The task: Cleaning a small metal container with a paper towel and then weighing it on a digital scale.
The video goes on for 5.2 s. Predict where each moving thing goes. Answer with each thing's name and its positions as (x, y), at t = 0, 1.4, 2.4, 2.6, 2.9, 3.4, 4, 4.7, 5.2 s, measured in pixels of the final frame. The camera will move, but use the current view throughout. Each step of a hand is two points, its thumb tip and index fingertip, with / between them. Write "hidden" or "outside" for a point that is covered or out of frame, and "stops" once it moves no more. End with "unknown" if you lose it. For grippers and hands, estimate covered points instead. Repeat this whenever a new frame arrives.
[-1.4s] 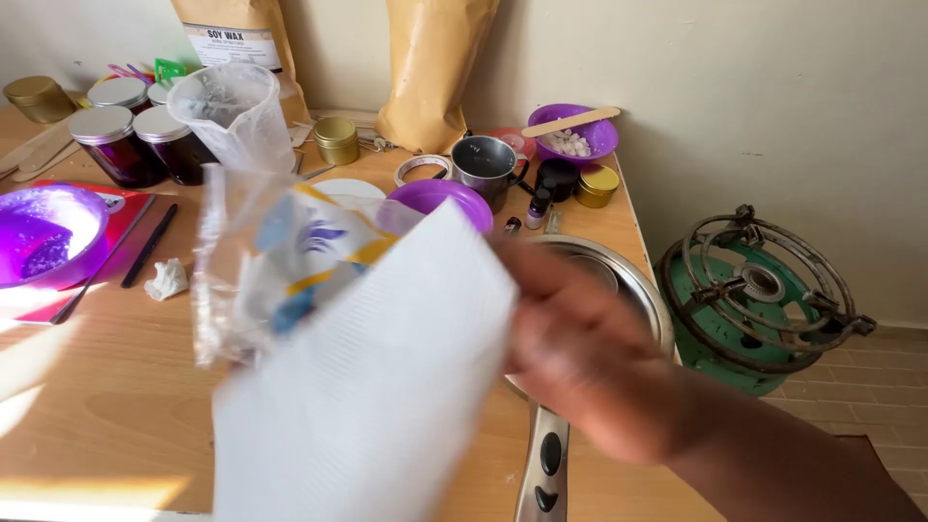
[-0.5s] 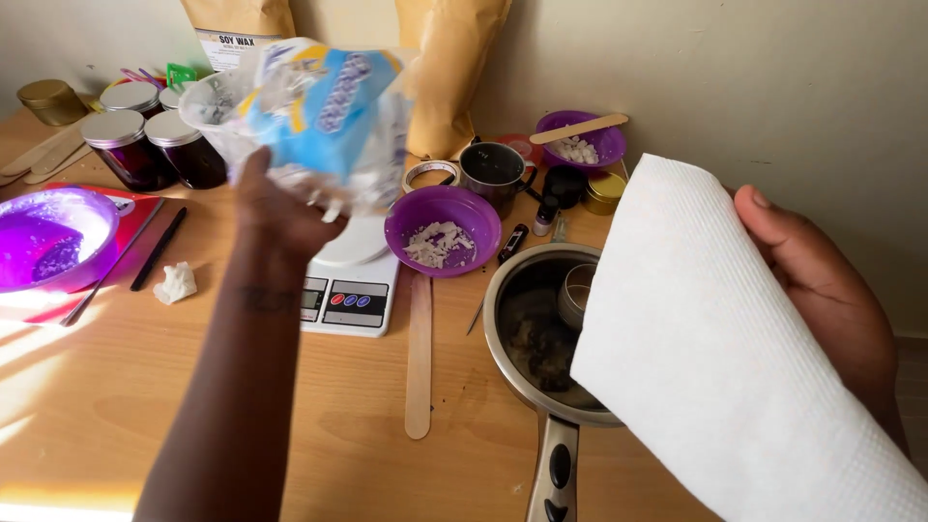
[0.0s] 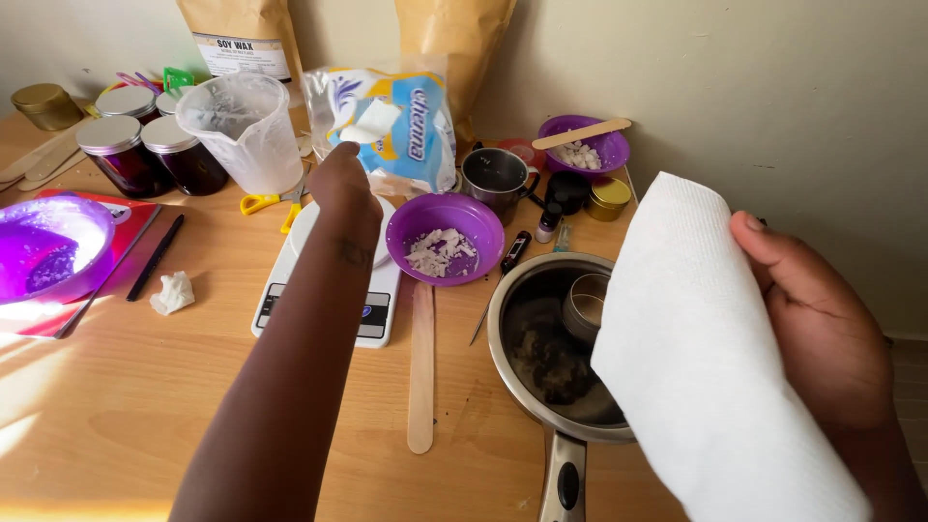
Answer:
white paper towel sheet: (703, 348) (610, 297) (631, 281) (637, 272) (641, 271) (707, 236) (635, 289) (502, 211) (493, 210)
small open gold metal tin: (586, 304) (586, 304) (586, 304) (586, 304) (586, 304) (586, 304) (587, 308) (588, 311) (606, 296)
left hand: (356, 146)/(346, 157) (545, 247)/(535, 245) (523, 253)/(519, 245) (548, 269)/(538, 246) (546, 273)/(539, 253) (529, 262)/(523, 251) (560, 296)/(563, 268) (449, 227)/(444, 207) (443, 228)/(432, 202)
right hand: (737, 220)/(705, 241) (655, 300)/(635, 263) (698, 274)/(698, 251) (705, 274)/(705, 251) (709, 277)/(705, 259) (779, 276)/(780, 265) (708, 291)/(709, 289) (601, 335)/(594, 327) (648, 299)/(642, 284)

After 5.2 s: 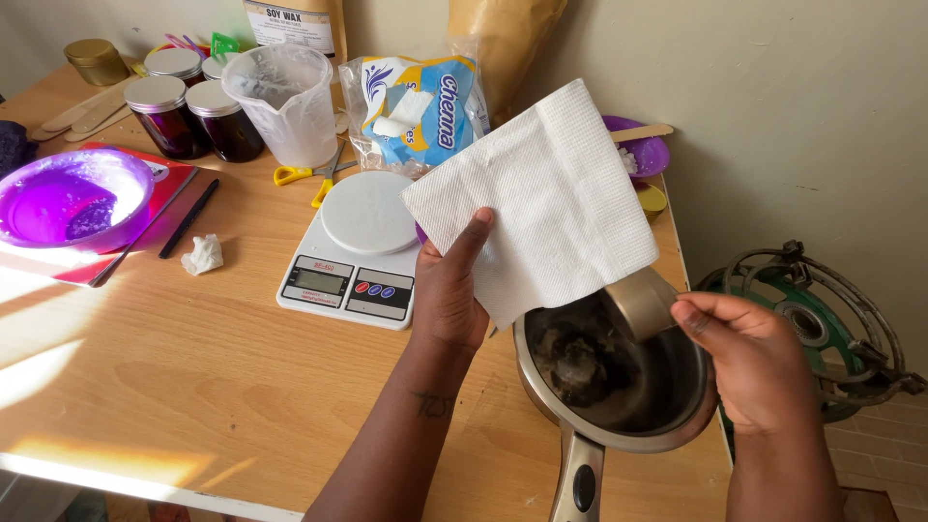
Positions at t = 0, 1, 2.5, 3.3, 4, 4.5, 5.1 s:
white paper towel sheet: (536, 203) (526, 236) (601, 318) (631, 336) (662, 264) (639, 282) (743, 249)
small open gold metal tin: (642, 302) (663, 195) (607, 254) (603, 281) (580, 261) (550, 236) (522, 262)
left hand: (486, 216)/(474, 189) (509, 226)/(511, 201) (602, 297)/(591, 233) (629, 340)/(597, 230) (609, 307)/(573, 210) (509, 232)/(539, 203) (464, 214)/(545, 197)
right hand: (683, 310)/(677, 295) (700, 240)/(709, 235) (669, 262)/(642, 232) (645, 291)/(613, 263) (666, 303)/(684, 257) (670, 292)/(673, 256) (808, 277)/(813, 232)

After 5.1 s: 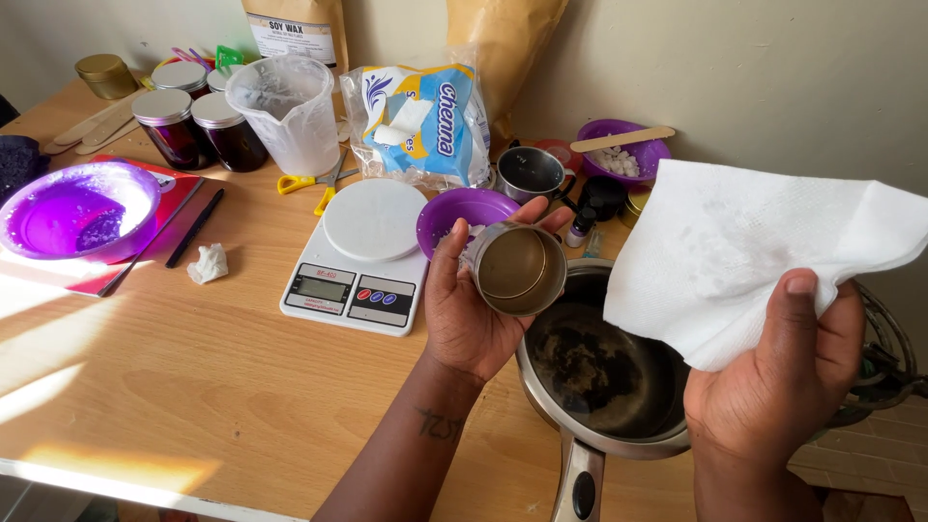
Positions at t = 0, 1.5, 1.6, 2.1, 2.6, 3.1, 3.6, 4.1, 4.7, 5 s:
white paper towel sheet: (740, 254) (599, 272) (596, 272) (590, 267) (507, 264) (492, 286) (471, 316) stops
small open gold metal tin: (518, 268) (538, 304) (535, 300) (516, 289) (367, 239) (480, 304) (534, 302) (556, 290) (609, 282) (604, 277)
small crumpled white tissue: (207, 262) (207, 262) (207, 262) (207, 262) (207, 262) (207, 262) (261, 227) (322, 185) (622, 258) (621, 293)
left hand: (461, 221)/(541, 203) (485, 229)/(597, 241) (480, 226)/(594, 238) (462, 222)/(583, 223) (289, 218)/(365, 163) (405, 266)/(477, 230) (225, 266)/(214, 233) (335, 193)/(319, 172) (608, 279)/(606, 245) (606, 271)/(562, 191)
right hand: (803, 281)/(809, 236) (609, 291)/(604, 261) (614, 295)/(587, 305) (624, 286)/(625, 241) (555, 300)/(544, 237) (468, 369)/(501, 227) (510, 355)/(555, 249) (533, 335)/(581, 248) (581, 310)/(612, 247) (577, 318)/(618, 251)

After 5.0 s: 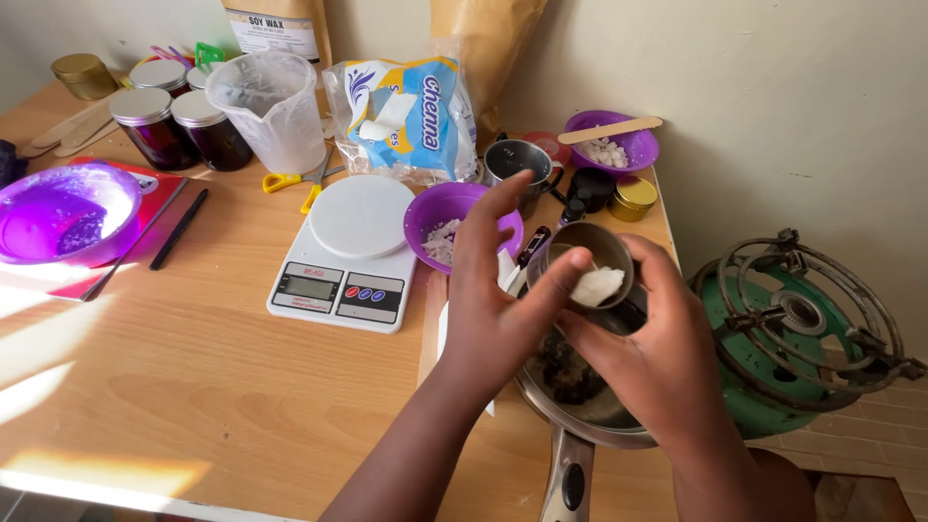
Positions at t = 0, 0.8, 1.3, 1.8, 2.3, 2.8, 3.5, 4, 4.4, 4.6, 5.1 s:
small open gold metal tin: (583, 268) (560, 265) (553, 269) (553, 266) (560, 283) (555, 279) (553, 279) (542, 269) (557, 278) stops
small crumpled white tissue: (596, 284) (548, 278) hidden hidden hidden hidden hidden (523, 276) hidden hidden hidden
left hand: (582, 262)/(538, 183) (514, 219)/(578, 220) (510, 214)/(573, 228) (513, 217)/(547, 241) (528, 232)/(557, 266) (519, 226)/(534, 269) (533, 233)/(527, 285) (502, 216)/(522, 251) (521, 229)/(528, 269) (527, 233)/(532, 282) (530, 238)/(529, 284)
right hand: (557, 310)/(597, 242) (545, 332)/(554, 287) (547, 358)/(517, 288) (538, 384)/(514, 289) (546, 339)/(549, 275) (523, 369)/(526, 292) (532, 349)/(550, 265) (551, 362)/(527, 303) (532, 366)/(524, 298) (534, 360)/(524, 288) (529, 367)/(527, 291)

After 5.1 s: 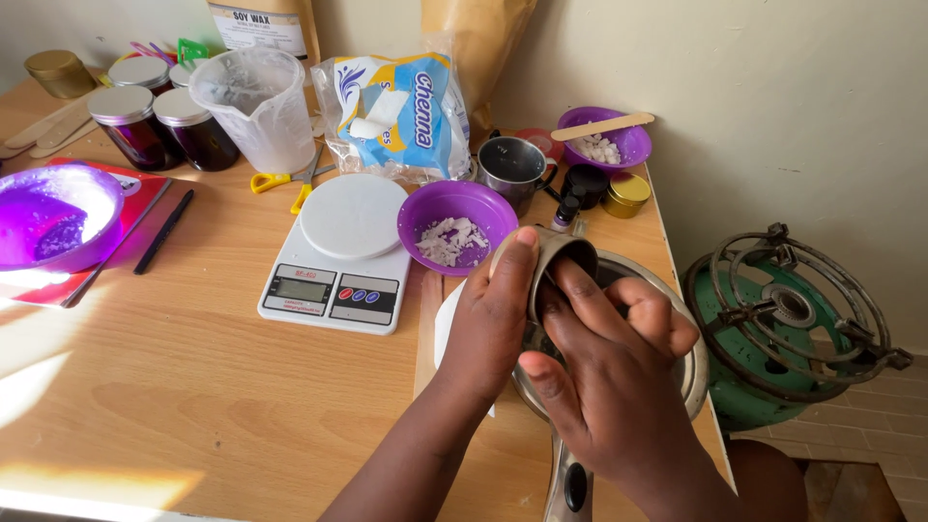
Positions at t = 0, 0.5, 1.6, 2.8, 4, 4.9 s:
small open gold metal tin: (554, 276) (541, 268) (545, 267) (522, 200) (531, 245) (533, 202)
left hand: (527, 233)/(527, 280) (541, 243)/(544, 279) (550, 256)/(563, 226) (500, 151)/(510, 190) (522, 189)/(518, 234) (539, 156)/(533, 188)
right hand: (529, 363)/(525, 286) (535, 346)/(515, 286) (538, 341)/(517, 311) (541, 244)/(524, 259) (557, 264)/(553, 275) (522, 221)/(502, 215)

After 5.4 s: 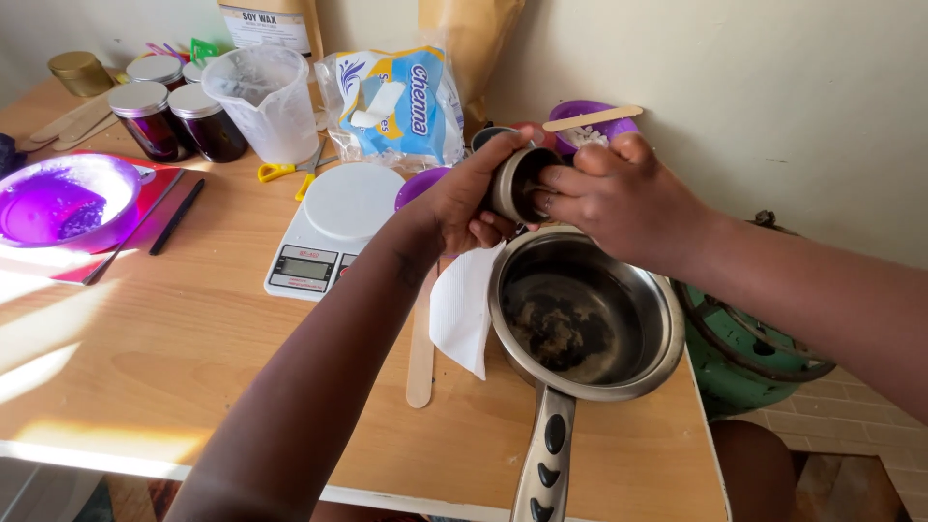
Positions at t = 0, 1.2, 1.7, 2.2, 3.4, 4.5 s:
white paper towel sheet: (461, 309) (461, 309) (461, 309) (461, 309) (532, 54) (535, 118)
small open gold metal tin: (525, 184) (537, 213) (440, 168) (443, 196) (492, 154) (515, 154)
small crumpled white tissue: hidden (565, 233) (623, 178) (579, 198) (579, 198) hidden
left hand: (529, 128)/(539, 195) (547, 158)/(535, 204) (399, 142)/(440, 168) (395, 159)/(446, 179) (448, 111)/(490, 148) (499, 138)/(518, 135)
right hand: (556, 200)/(560, 204) (570, 208)/(562, 216) (633, 174)/(632, 174) (543, 180)/(543, 171) (594, 133)/(589, 123) (485, 172)/(541, 200)

